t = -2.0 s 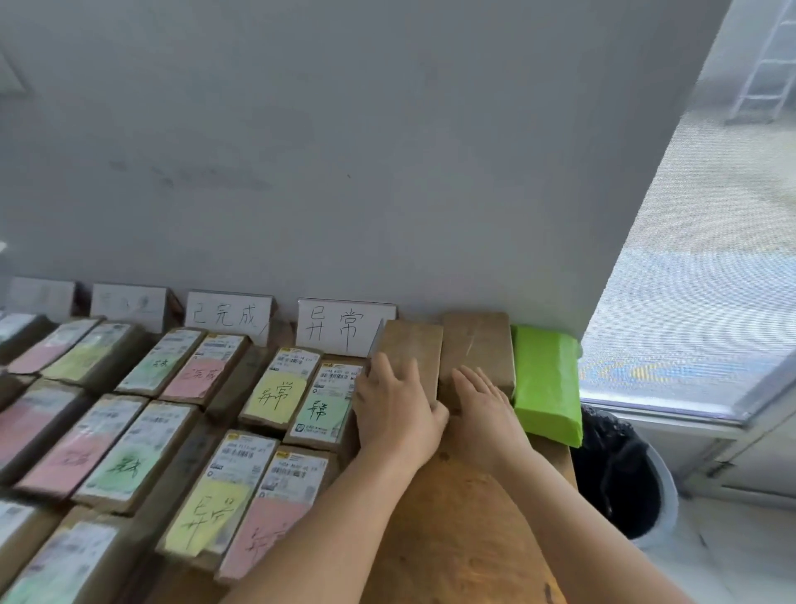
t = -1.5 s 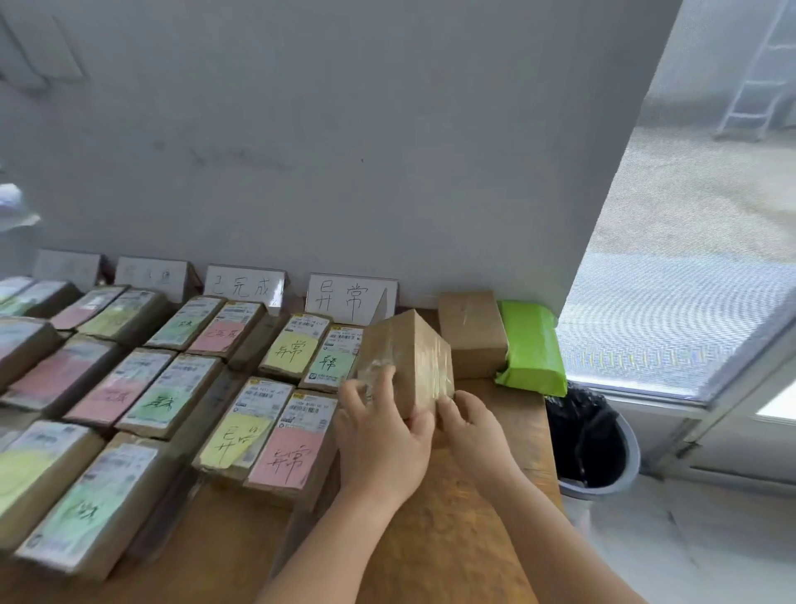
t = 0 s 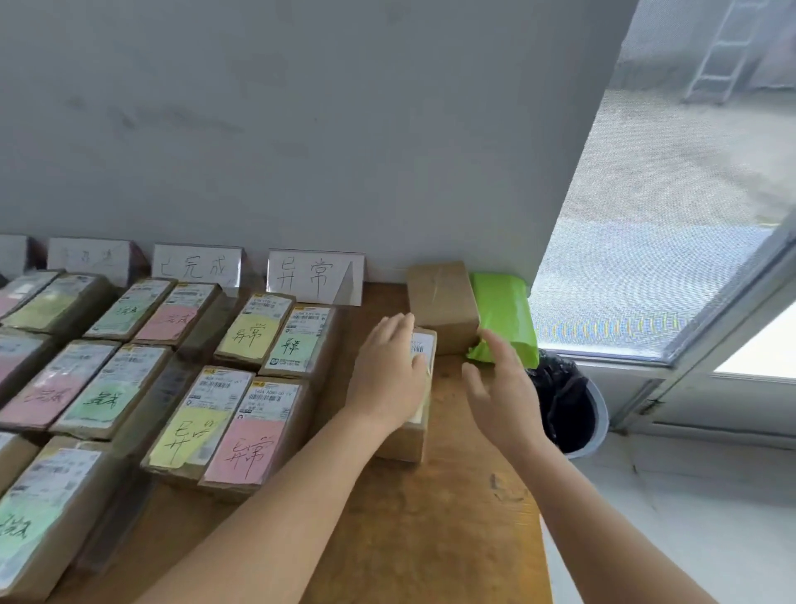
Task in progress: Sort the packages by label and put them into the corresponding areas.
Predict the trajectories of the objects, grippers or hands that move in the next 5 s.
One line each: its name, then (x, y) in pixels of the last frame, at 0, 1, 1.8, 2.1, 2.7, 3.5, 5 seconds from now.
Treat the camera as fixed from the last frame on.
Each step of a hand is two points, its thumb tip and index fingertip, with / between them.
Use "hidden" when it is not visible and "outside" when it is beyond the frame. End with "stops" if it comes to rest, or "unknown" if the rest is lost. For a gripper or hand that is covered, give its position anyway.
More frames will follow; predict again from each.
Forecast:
cardboard box with yellow note: (410, 399) (392, 382) (392, 382) (395, 375) (398, 391) (384, 394) outside
bright green mailer bag: (502, 318) (495, 306) (497, 387) (492, 397) (468, 394) (460, 402) (182, 568)
left hand: (419, 344)/(407, 304) (472, 323)/(468, 296) (491, 416)/(487, 373) (441, 385)/(432, 338) (394, 406)/(359, 378) (355, 448)/(332, 391) outside
right hand: (467, 365)/(481, 327) (489, 330)/(521, 314) (514, 415)/(514, 404) (506, 425)/(510, 409) (479, 424)/(488, 398) (445, 455)/(463, 423) outside/(115, 598)

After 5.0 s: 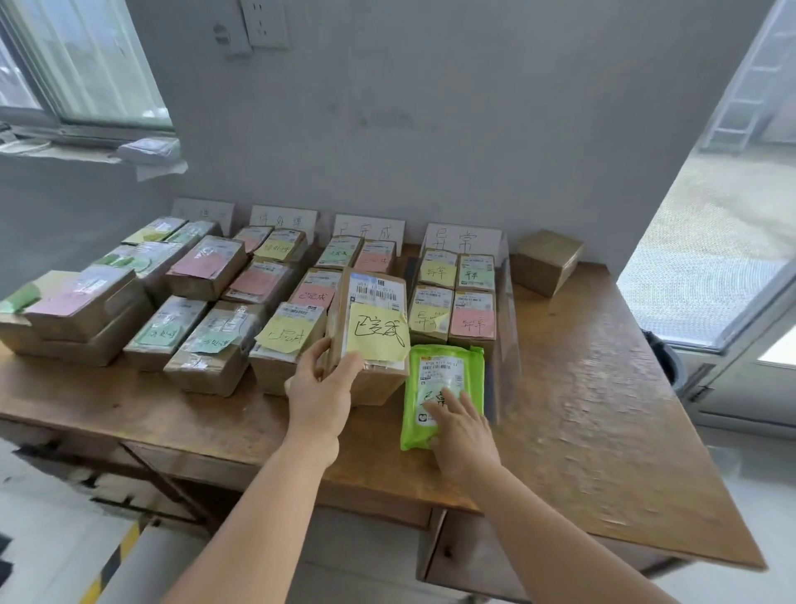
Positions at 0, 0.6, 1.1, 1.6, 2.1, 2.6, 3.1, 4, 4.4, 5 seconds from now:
cardboard box with yellow note: (372, 334) (361, 342) (367, 325) (354, 254) (338, 260) (338, 263) (332, 266) stops
bright green mailer bag: (443, 395) (430, 377) (424, 366) stops
left hand: (363, 355)/(339, 333) (347, 359)/(328, 338) (349, 345)/(328, 325) (320, 250)/(332, 251) (310, 248)/(319, 248) (322, 248)/(308, 244) (414, 302)/(401, 262) (587, 271)/(566, 241) (569, 253)/(542, 230) (559, 257)/(537, 246)
right hand: (436, 433)/(424, 394) (414, 409)/(412, 373) (360, 384)/(391, 299) (354, 275)/(369, 224) (342, 264)/(348, 234) (336, 274)/(356, 231) (431, 321)/(456, 263) (599, 295)/(620, 258) (589, 266)/(600, 247) (580, 257)/(579, 254)

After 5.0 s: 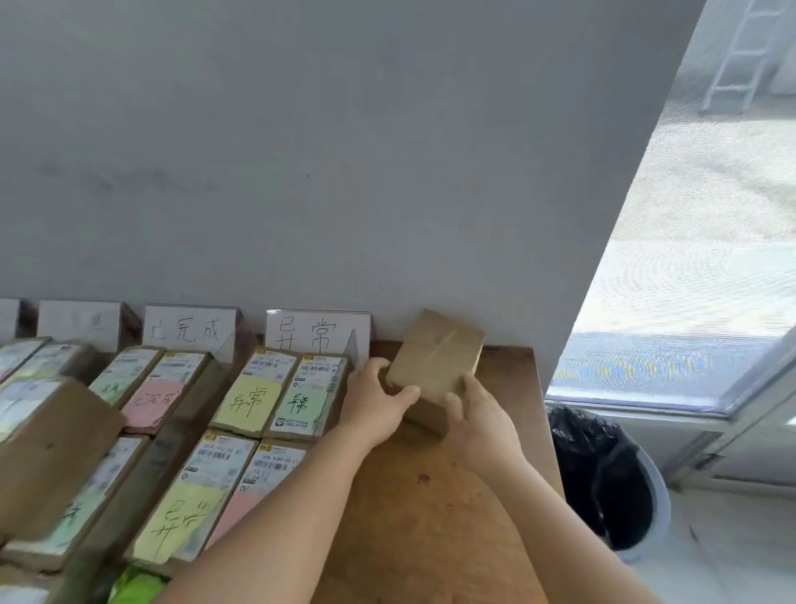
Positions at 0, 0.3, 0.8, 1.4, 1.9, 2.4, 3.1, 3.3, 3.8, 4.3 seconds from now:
bright green mailer bag: (134, 590) (134, 590) (134, 590) (134, 590) (134, 590) (134, 590) (134, 590) (134, 590) (134, 590) outside
cardboard box with green note: (435, 367) (466, 379) (496, 392) (446, 368) (287, 464) outside outside outside outside outside
left hand: (419, 388)/(394, 361) (460, 406)/(459, 384) (457, 454)/(463, 398) (414, 436)/(409, 399) outside outside outside outside outside outside
right hand: (451, 389)/(463, 369) (476, 392)/(471, 434) (463, 419)/(539, 385) (491, 424)/(490, 395) outside/(290, 540) outside outside outside outside outside

